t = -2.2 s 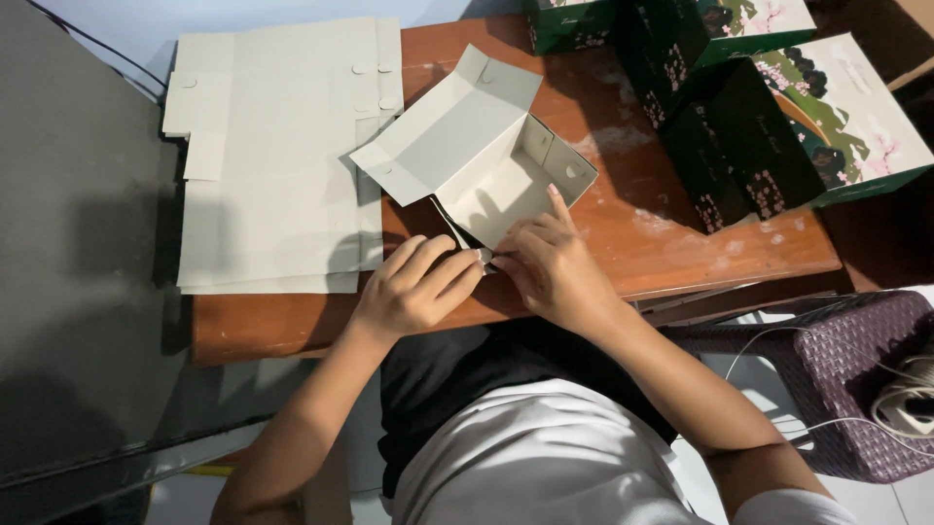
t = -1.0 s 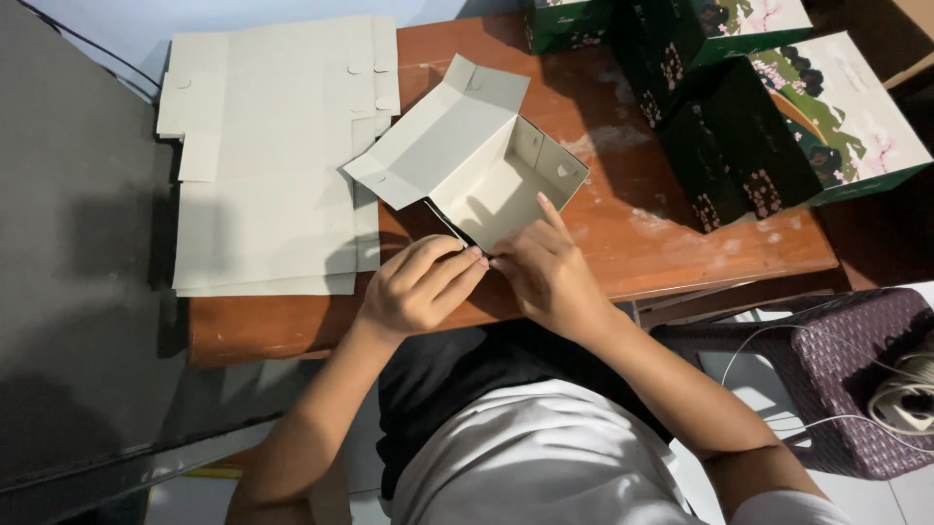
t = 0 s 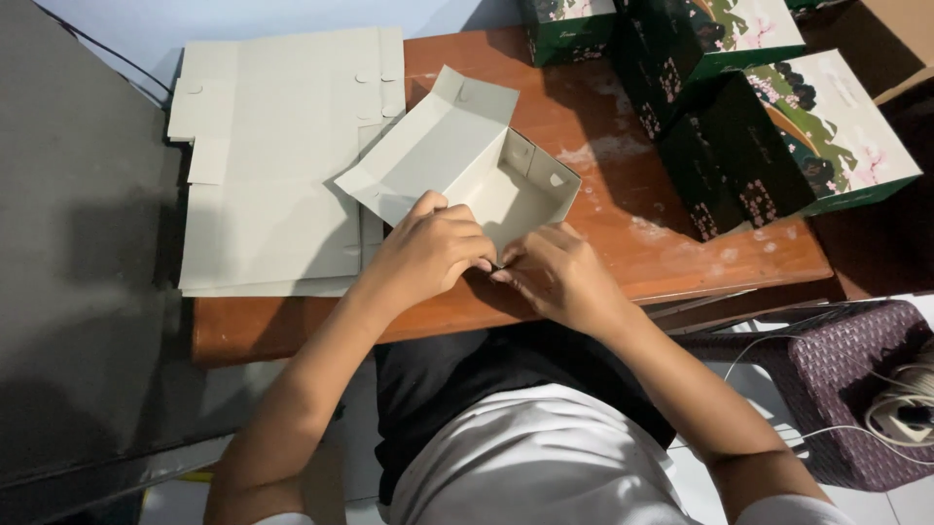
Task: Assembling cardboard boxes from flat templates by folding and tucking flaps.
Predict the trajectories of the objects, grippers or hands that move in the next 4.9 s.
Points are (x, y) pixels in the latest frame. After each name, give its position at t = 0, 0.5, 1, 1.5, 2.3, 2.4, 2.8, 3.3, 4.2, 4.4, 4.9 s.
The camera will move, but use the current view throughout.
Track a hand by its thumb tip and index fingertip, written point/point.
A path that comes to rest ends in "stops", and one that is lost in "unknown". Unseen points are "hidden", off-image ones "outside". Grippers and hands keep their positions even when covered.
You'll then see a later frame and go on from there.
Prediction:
green floral-print cardboard box: (467, 175) (467, 182) (474, 184) (477, 191) (470, 153) (468, 152) (443, 132) (448, 111) (443, 128) stops
left hand: (496, 259)/(475, 265) (489, 257)/(471, 271) (482, 271)/(480, 273) (439, 212)/(398, 191) (410, 143)/(371, 72) (419, 174)/(319, 78) (564, 129)/(523, 135) (515, 115)/(510, 111) (522, 130)/(512, 138) (519, 126)/(511, 130) (508, 123)/(503, 127)
right hand: (503, 271)/(506, 264) (559, 177)/(555, 165) (586, 198)/(595, 215) (513, 135)/(522, 153) (512, 122)/(506, 105) (533, 127)/(511, 94) (513, 132)/(509, 103) (543, 105)/(543, 107) (524, 121)/(528, 124) stops

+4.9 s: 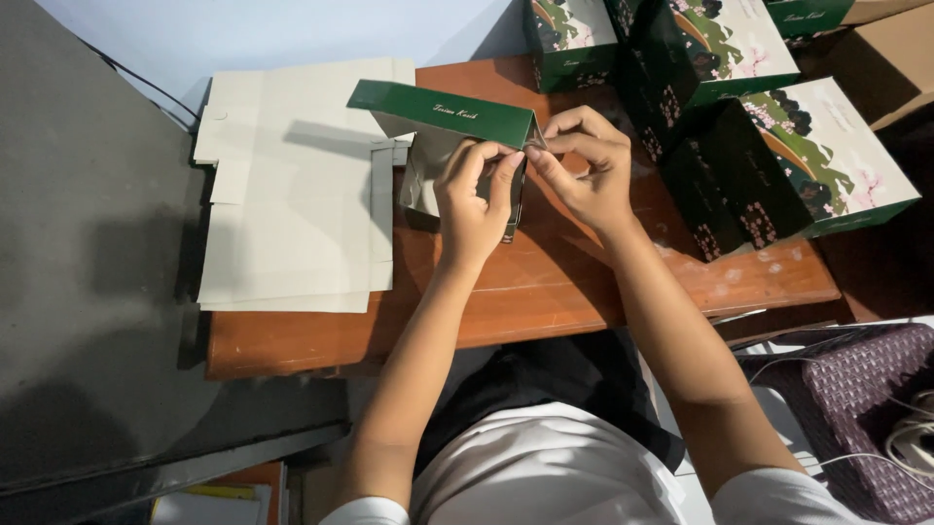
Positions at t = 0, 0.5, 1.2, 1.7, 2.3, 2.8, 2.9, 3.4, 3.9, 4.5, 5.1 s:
green floral-print cardboard box: (452, 149) (452, 150) (452, 155) (457, 149) (457, 148) (504, 150) (508, 149) (517, 148) (535, 153) (529, 140) (526, 139)
left hand: (515, 149)/(510, 153) (518, 153)/(514, 152) (518, 155)/(516, 149) (520, 168)/(530, 158) (537, 155)/(527, 149) (417, 124)/(405, 111) (421, 129)/(413, 115) (428, 137)/(453, 139) (431, 134)/(462, 139) (448, 136)/(443, 120) (462, 147)/(439, 147)
right hand: (527, 148)/(531, 149) (532, 146)/(526, 142) (521, 149)/(527, 142) (520, 156)/(538, 141) (514, 164)/(527, 106) (569, 117)/(575, 65) (569, 116)/(593, 55) (460, 169)/(462, 160) (500, 155)/(492, 161) (466, 152)/(474, 140) (474, 157)/(486, 149)

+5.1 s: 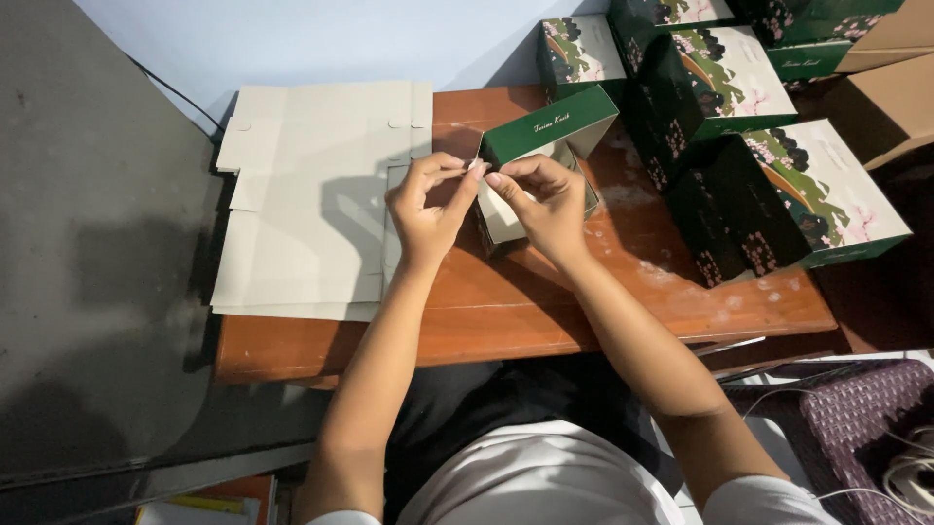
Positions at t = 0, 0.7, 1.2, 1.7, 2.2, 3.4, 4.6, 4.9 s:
green floral-print cardboard box: (540, 163) (539, 163) (537, 164) (536, 160) (523, 154) (533, 152) stops
left hand: (479, 167)/(458, 166) (481, 169)/(461, 177) (483, 171)/(464, 185) (483, 171)/(464, 189) (484, 176)/(461, 191) (489, 171)/(487, 168) stops
right hand: (488, 178)/(500, 171) (484, 179)/(500, 173) (488, 179)/(499, 178) (490, 179)/(497, 176) (495, 179)/(498, 178) (504, 167)/(504, 163) stops

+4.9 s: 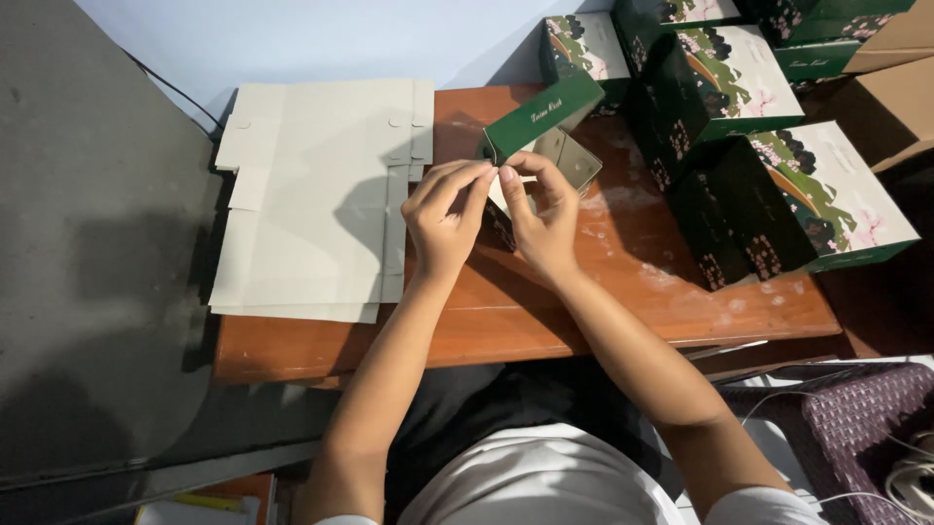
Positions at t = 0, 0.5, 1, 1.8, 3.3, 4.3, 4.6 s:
green floral-print cardboard box: (540, 155) (537, 157) (515, 189) (515, 221) (516, 240) (509, 250) (514, 251)
left hand: (490, 168)/(491, 165) (485, 169)/(475, 173) (445, 155)/(432, 125) (457, 196)/(460, 170) (429, 256)/(470, 207) (478, 301)/(473, 226) (466, 307)/(463, 222)
right hand: (505, 169)/(504, 158) (500, 188)/(488, 168) (571, 154)/(559, 156) (583, 191)/(563, 141) (577, 248)/(551, 187) (556, 300)/(550, 236) (556, 294)/(540, 240)

